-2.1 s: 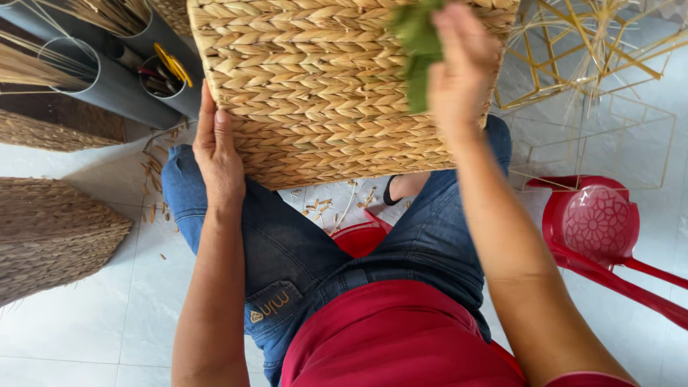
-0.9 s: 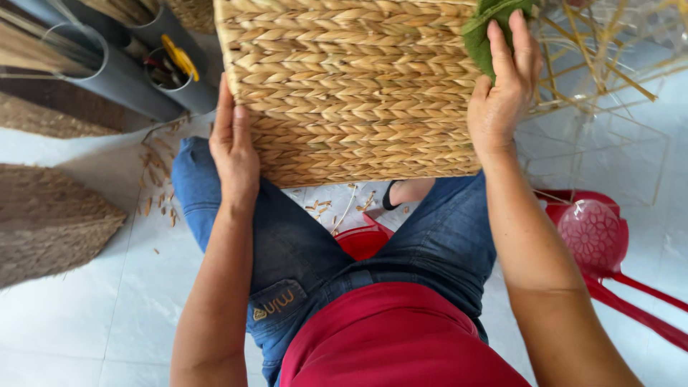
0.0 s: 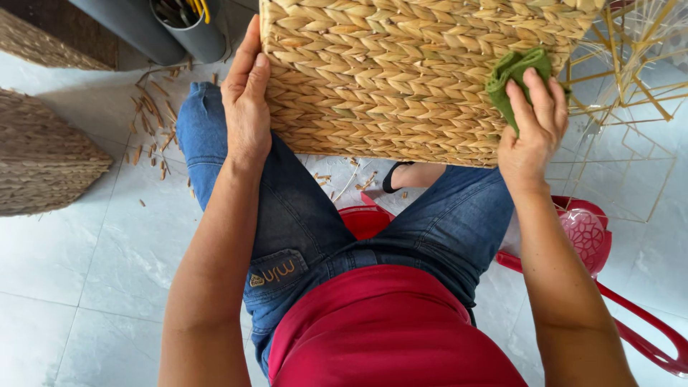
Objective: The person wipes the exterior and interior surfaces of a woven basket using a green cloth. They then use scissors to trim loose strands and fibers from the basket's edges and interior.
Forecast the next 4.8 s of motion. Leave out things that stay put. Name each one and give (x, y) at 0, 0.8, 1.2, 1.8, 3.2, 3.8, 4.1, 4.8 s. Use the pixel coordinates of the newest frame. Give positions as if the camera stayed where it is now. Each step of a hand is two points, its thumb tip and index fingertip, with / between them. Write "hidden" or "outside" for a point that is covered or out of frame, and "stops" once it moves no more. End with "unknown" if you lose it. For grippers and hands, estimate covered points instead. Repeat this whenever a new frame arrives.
woven rectangular basket: (414, 65) (401, 77) (400, 79) (387, 57) (401, 48) (394, 47) (400, 54) (395, 56)
green cloth: (519, 82) (411, 126) (391, 131) (452, 127) outside (563, 28) (553, 50) (539, 104)
left hand: (263, 57)/(255, 19) (257, 54)/(256, 21) (258, 53)/(253, 18) (247, 56)/(241, 20) (254, 57)/(242, 20) (257, 57)/(245, 20) (254, 59)/(243, 23) (204, 74)/(231, 67)
right hand: (516, 121)/(508, 85) (402, 170)/(392, 139) (373, 154)/(364, 136) (442, 141)/(439, 125) (389, 18)/outside (582, 39)/outside (578, 36)/(569, 29) (554, 97)/(543, 75)

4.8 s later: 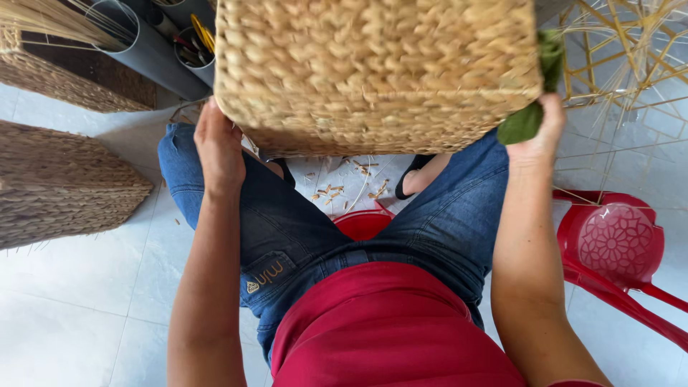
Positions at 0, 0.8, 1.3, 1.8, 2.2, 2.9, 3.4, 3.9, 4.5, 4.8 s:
woven rectangular basket: (376, 67) (372, 126) (380, 99) (371, 128) (379, 135) (374, 150) (376, 146) stops
green cloth: (535, 95) (530, 127) (554, 133) (545, 174) (341, 156) (437, 151) (309, 177) (405, 152) (455, 151) (364, 159)
left hand: (209, 103)/(233, 95) (229, 36)/(232, 33) (219, 140)/(172, 58) (227, 175)/(208, 144) (230, 188)/(227, 170) (245, 203)/(243, 186) (239, 200)/(237, 178) (244, 198)/(241, 180) (249, 197)/(248, 178) (247, 193)/(247, 176)
right hand: (550, 86)/(537, 65) (525, 126)/(512, 103) (540, 126)/(534, 109) (552, 154)/(549, 134) (362, 163)/(361, 138) (447, 183)/(436, 161) (341, 216)/(315, 196) (403, 189)/(393, 167) (468, 189)/(447, 160) (368, 203)/(355, 182)

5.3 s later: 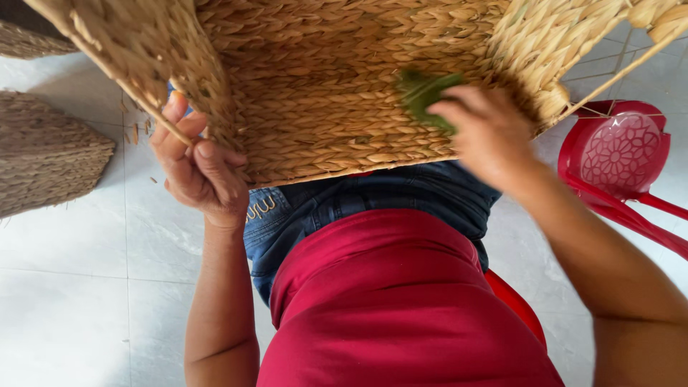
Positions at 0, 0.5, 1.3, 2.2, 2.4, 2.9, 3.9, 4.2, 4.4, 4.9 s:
woven rectangular basket: (360, 62) (358, 62) (359, 70) (362, 65) (360, 65) (365, 64) (368, 51) (365, 55) (363, 53) (360, 60)
green cloth: (430, 97) (249, 112) (246, 96) (258, 99) (335, 85) (284, 119) (256, 88) (454, 65) (424, 67) (332, 114)
left hand: (200, 146)/(193, 119) (193, 140)/(188, 113) (194, 141)/(188, 114) (198, 131)/(193, 105) (197, 133)/(194, 109) (206, 130)/(204, 106) (204, 124)/(203, 103) (211, 129)/(210, 106) (215, 125)/(213, 103) (207, 142)/(198, 116)
right hand: (462, 136)/(434, 111) (280, 161)/(255, 142) (272, 150)/(245, 125) (287, 141)/(259, 119) (374, 122)/(350, 100) (314, 159)/(294, 138) (296, 131)/(264, 113) (475, 88)/(465, 58) (433, 103)/(421, 79) (370, 146)/(343, 131)

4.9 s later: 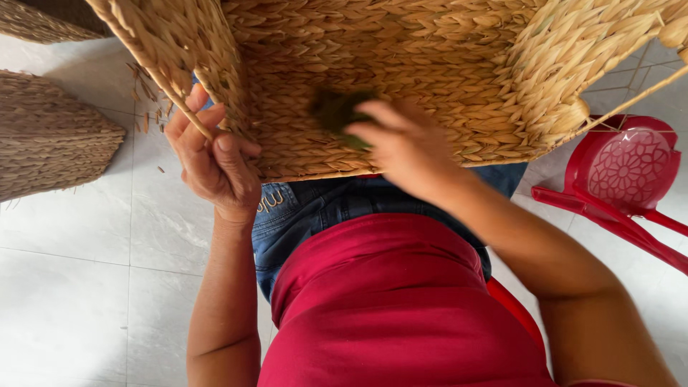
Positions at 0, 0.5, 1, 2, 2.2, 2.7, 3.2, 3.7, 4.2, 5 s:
woven rectangular basket: (376, 62) (367, 80) (366, 79) (358, 60) (324, 67) (298, 91) (286, 86) (341, 77) (348, 81) (352, 83)
green cloth: (344, 114) (460, 109) (456, 111) (471, 131) (480, 159) stops
metal scissors: hidden hidden hidden hidden hidden hidden hidden outside (395, 150) (367, 149)
left hand: (222, 135)/(215, 109) (327, 118)/(327, 107) (349, 77)/(342, 64) (340, 85)/(329, 67) (323, 105)/(313, 87) (305, 123)/(297, 104) (304, 135)/(300, 113) (313, 107)/(311, 88) (323, 96)/(320, 89) (324, 92)/(324, 91)
right hand: (380, 147)/(354, 131) (474, 152)/(457, 123) (474, 154)/(457, 124) (501, 152)/(496, 127) outside unknown

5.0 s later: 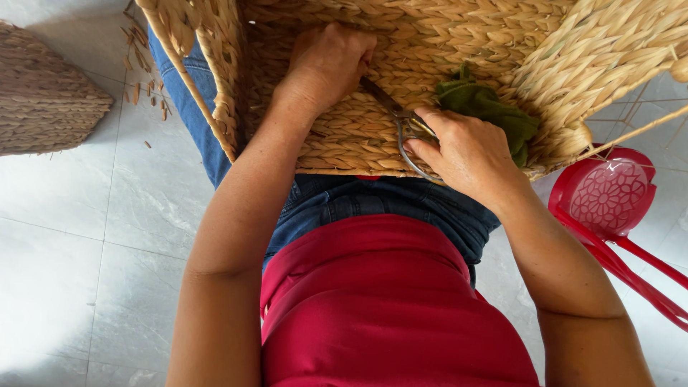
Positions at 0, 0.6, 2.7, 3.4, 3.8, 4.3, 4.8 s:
woven rectangular basket: (392, 54) (395, 60) (397, 47) (407, 60) (403, 62) (401, 52) (403, 34)
green cloth: (489, 110) (489, 110) (489, 110) (338, 108) (420, 120) (268, 99) (474, 107)
metal scissors: (400, 116) (413, 125) hidden hidden hidden hidden hidden
left hand: (362, 60)/(363, 59) (297, 113)/(294, 105) (199, 135)/(161, 98) (226, 89)/(195, 43) (228, 91)/(199, 46) (238, 100)/(194, 50) (242, 67)/(238, 27)
right hand: (410, 145)/(416, 111) (422, 154)/(428, 121) outside (350, 148)/(339, 123) (450, 149)/(424, 132) (296, 151)/(271, 121) (494, 135)/(477, 111)

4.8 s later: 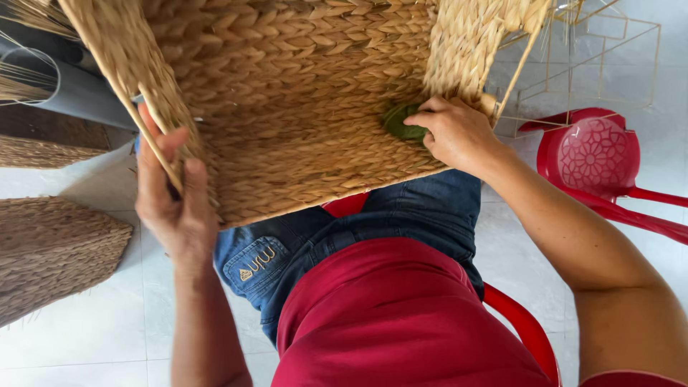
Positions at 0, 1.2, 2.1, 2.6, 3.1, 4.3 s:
woven rectangular basket: (312, 91) (345, 98) (336, 111) (333, 113) (339, 101) (345, 104)
green cloth: (404, 121) (359, 139) (358, 116) (314, 146) (283, 154) (301, 168)
right hand: (428, 137)/(407, 124) (380, 158)/(367, 141) (380, 138)/(363, 120) (351, 162)/(327, 150) (296, 195)/(282, 178) (301, 203)/(289, 184)

